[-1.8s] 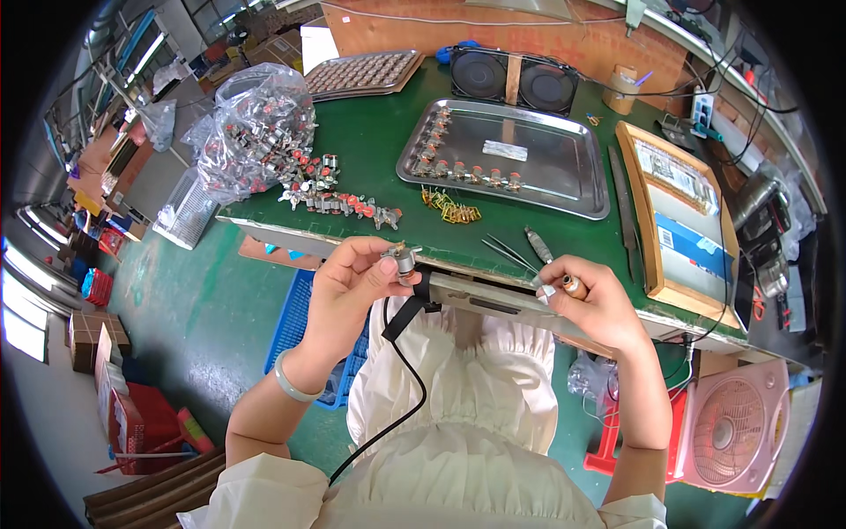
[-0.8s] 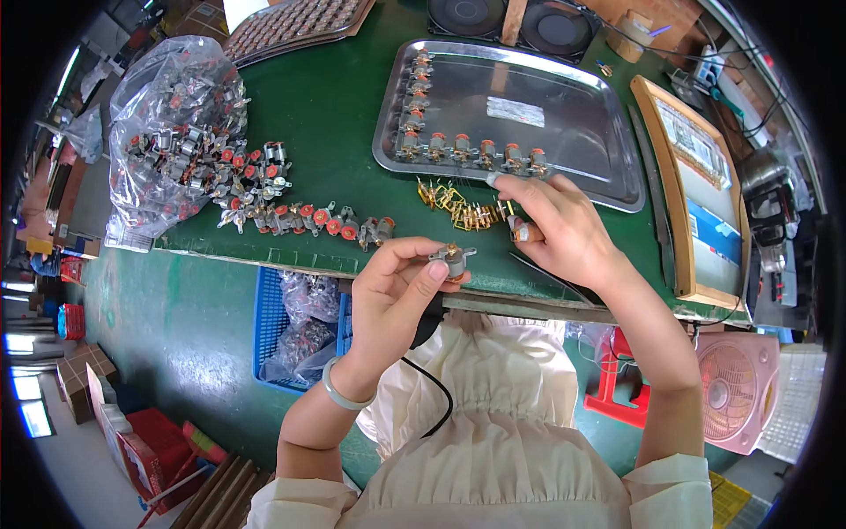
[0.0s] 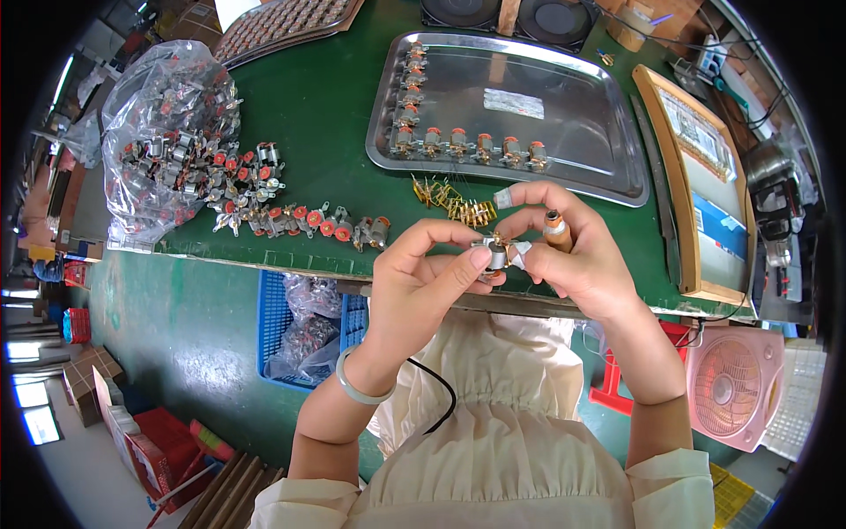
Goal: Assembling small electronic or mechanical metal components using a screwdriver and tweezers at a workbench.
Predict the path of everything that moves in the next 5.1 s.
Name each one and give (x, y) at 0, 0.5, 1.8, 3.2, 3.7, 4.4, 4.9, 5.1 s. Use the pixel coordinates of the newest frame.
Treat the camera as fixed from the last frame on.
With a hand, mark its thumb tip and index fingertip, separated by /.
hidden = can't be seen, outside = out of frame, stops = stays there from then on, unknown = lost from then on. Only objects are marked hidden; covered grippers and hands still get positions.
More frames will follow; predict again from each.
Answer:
metal cylinder component with orange cap: (493, 255) (501, 245) (460, 201) (486, 186) (477, 203) (502, 256) stops
orange-handled screwdriver: (556, 233) (567, 228) (530, 256) (566, 242) (559, 267) (560, 197) (535, 191) (544, 195)
small brass bracket with needle: (510, 251) (514, 243) (474, 209) hidden hidden hidden hidden hidden
left hand: (481, 253)/(479, 237) (487, 241)/(483, 225) (445, 205)/(443, 178) (484, 202)/(476, 165) (472, 225)/(461, 184) (492, 271)/(502, 239) stops
right hand: (520, 253)/(510, 200) (525, 240)/(520, 197) (533, 278)/(532, 238) (584, 238)/(555, 226) (573, 241)/(544, 268) (568, 201)/(581, 134) (546, 193)/(545, 135) (544, 192)/(545, 137)

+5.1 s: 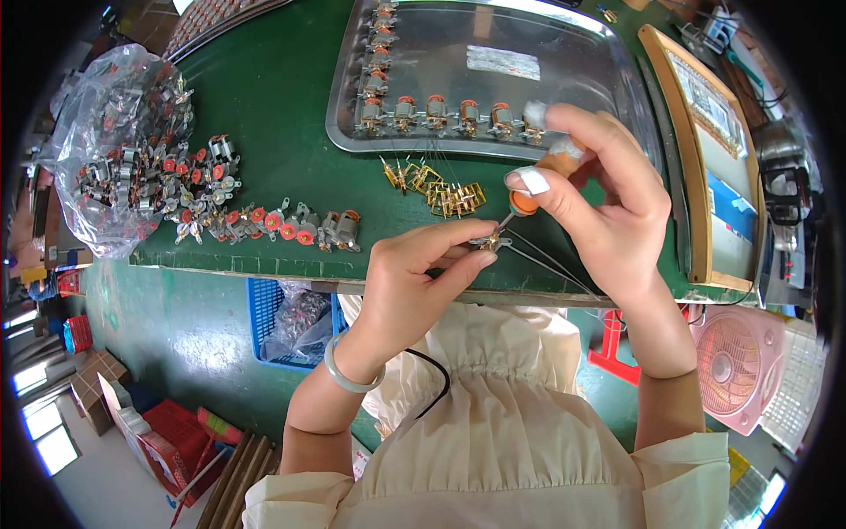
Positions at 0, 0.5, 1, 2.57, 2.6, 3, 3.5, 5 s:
metal cylinder component with orange cap: (489, 245) (482, 243) (485, 243) (500, 236) (502, 240) (496, 246) (494, 245) (522, 250)
orange-handled screwdriver: (539, 184) (527, 186) (538, 192) (630, 240) (631, 234) (579, 201) (558, 197) (615, 250)
left hand: (478, 261)/(484, 228) (476, 260)/(479, 225) (477, 258)/(481, 225) (497, 255)/(503, 209) (495, 257)/(504, 214) (490, 261)/(497, 226) (486, 260)/(493, 226) (491, 232)/(519, 214)
right hand: (539, 178)/(540, 110) (552, 174)/(526, 109) (517, 165)/(554, 171) (635, 222)/(618, 203) (633, 223)/(623, 202) (571, 225)/(600, 123) (550, 213)/(569, 129) (565, 234)/(554, 219)

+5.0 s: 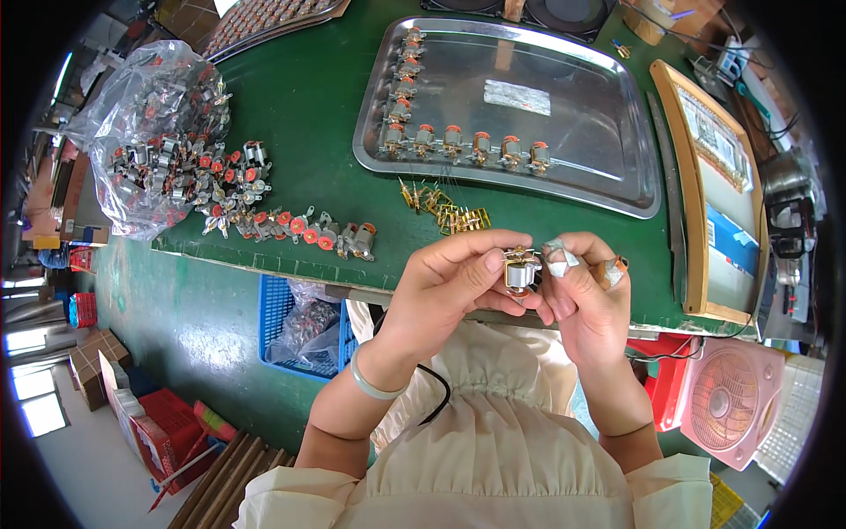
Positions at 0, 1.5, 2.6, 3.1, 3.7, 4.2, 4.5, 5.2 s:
metal cylinder component with orange cap: (521, 270) (512, 239) (501, 227) (493, 227) (568, 178) (567, 162) stops
orange-handled screwdriver: (607, 275) (575, 291) (581, 305) (573, 312) (596, 213) (592, 187) (416, 270) (411, 222)
metal tweezers: hidden hidden (532, 260) (521, 286) (544, 285) stops
small brass bracket with needle: (521, 254) (502, 226) (500, 239) (483, 228) hidden hidden hidden hidden
left hand: (494, 252)/(521, 238) (487, 241)/(485, 220) (489, 252)/(480, 226) (493, 261)/(471, 217) (494, 252)/(458, 184) (353, 234)/(356, 210) (344, 247)/(353, 227) (374, 262)/(371, 228)
right hand: (561, 258)/(553, 244) (515, 271)/(535, 248) (545, 283)/(548, 259) (542, 300)/(539, 280) (588, 211)/(591, 192) (583, 187)/(579, 164) (413, 276)/(418, 243) (368, 256)/(387, 233)

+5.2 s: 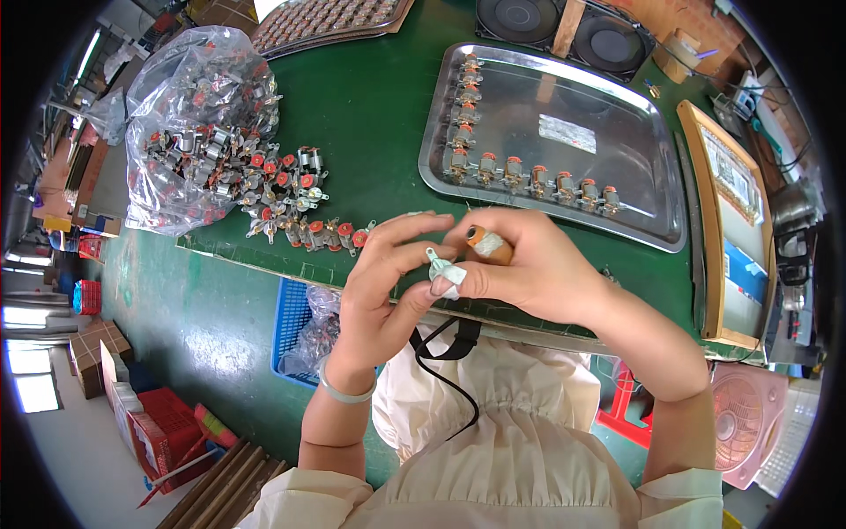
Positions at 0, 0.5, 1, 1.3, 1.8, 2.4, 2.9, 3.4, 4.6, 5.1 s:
metal cylinder component with orange cap: (443, 271) (487, 250) (490, 234) (515, 242) (551, 258) (567, 260) (569, 264) (572, 265) (557, 257) (569, 243)
orange-handled screwdriver: (489, 246) (520, 284) (613, 248) (628, 299) (609, 323) (633, 296) (625, 305) (630, 299) (639, 278) (633, 324)
gray tape-wrapped hand tool: (609, 276) (609, 276) (612, 283) (613, 287) (579, 292) (605, 282) hidden hidden (621, 265) (605, 285)
left hand: (446, 281)/(445, 248) (477, 264)/(479, 234) (489, 252)/(477, 216) (497, 236)/(500, 227) (537, 252)/(538, 238) (554, 269)/(550, 244) (557, 276)/(557, 251) (557, 273)/(555, 250) (544, 263)/(538, 242) (547, 242)/(553, 231)
right hand: (448, 276)/(461, 255) (513, 273)/(515, 244) (581, 251)/(591, 230) (618, 302)/(633, 283) (579, 311)/(596, 283) (614, 293)/(622, 265) (583, 287)/(607, 245) (585, 285)/(608, 238) (615, 282)/(635, 243) (600, 299)/(624, 279)

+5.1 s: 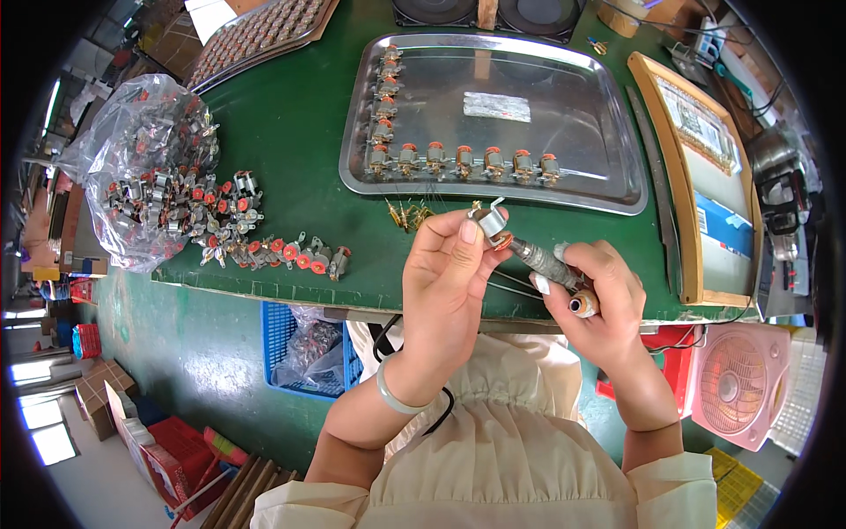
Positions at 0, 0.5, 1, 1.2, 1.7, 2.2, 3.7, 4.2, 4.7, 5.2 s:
metal cylinder component with orange cap: (492, 225) (493, 221) (495, 221) (488, 225) (485, 230) (392, 214) (482, 254) (485, 249) (478, 242) (467, 229)
orange-handled screwdriver: (583, 303) (593, 276) (579, 291) (588, 278) (568, 286) (559, 285) (552, 222) (555, 228) (596, 258) (559, 286)
gray tape-wrapped hand tool: (546, 263) (531, 262) (541, 267) (527, 267) (526, 266) (530, 276) hidden hidden hidden (558, 236)
small brass bracket with needle: hidden hidden hidden hidden hidden (467, 234) (499, 245) (497, 244) (477, 234) (461, 223)
left hand: (465, 228)/(475, 214) (464, 229)/(468, 212) (465, 233)/(470, 210) (458, 235)/(465, 212) (455, 239)/(460, 218) (366, 225)/(373, 207) (466, 254)/(463, 237) (472, 246)/(467, 230) (475, 256)/(461, 227) (463, 241)/(450, 198)
right hand: (544, 279)/(564, 255) (543, 291)/(545, 278) (538, 287)/(550, 275) (530, 306)/(542, 276) (524, 284)/(544, 274) (541, 295)/(560, 269) (515, 253)/(503, 188) (515, 249)/(510, 191) (562, 243)/(554, 213) (556, 307)/(563, 259)

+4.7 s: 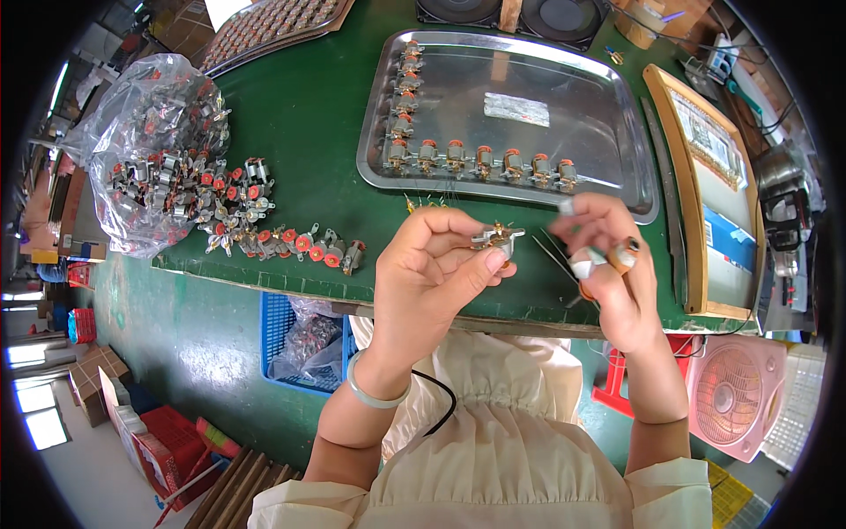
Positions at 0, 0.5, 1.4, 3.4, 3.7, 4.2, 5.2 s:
metal cylinder component with orange cap: (498, 242) (489, 229) (520, 237) (506, 265) (510, 263) stops
orange-handled screwdriver: (612, 264) (574, 290) (569, 278) (583, 285) (602, 325) (602, 332) (586, 286)
metal tweezers: (554, 254) (554, 254) hidden (550, 252) (557, 275) (554, 278) (551, 256)
small brass bracket with needle: (500, 234) (484, 222) (522, 235) (508, 266) (512, 263) stops
left hand: (495, 256)/(482, 226) (484, 240)/(473, 196) (504, 250)/(516, 215) (493, 248)/(496, 243) (495, 247)/(500, 244) unknown
right hand: (580, 248)/(573, 218) (570, 310)/(579, 263) (522, 263)/(563, 211) (575, 281)/(583, 267) (570, 300)/(576, 277) (573, 305)/(577, 282) (576, 277)/(582, 259)

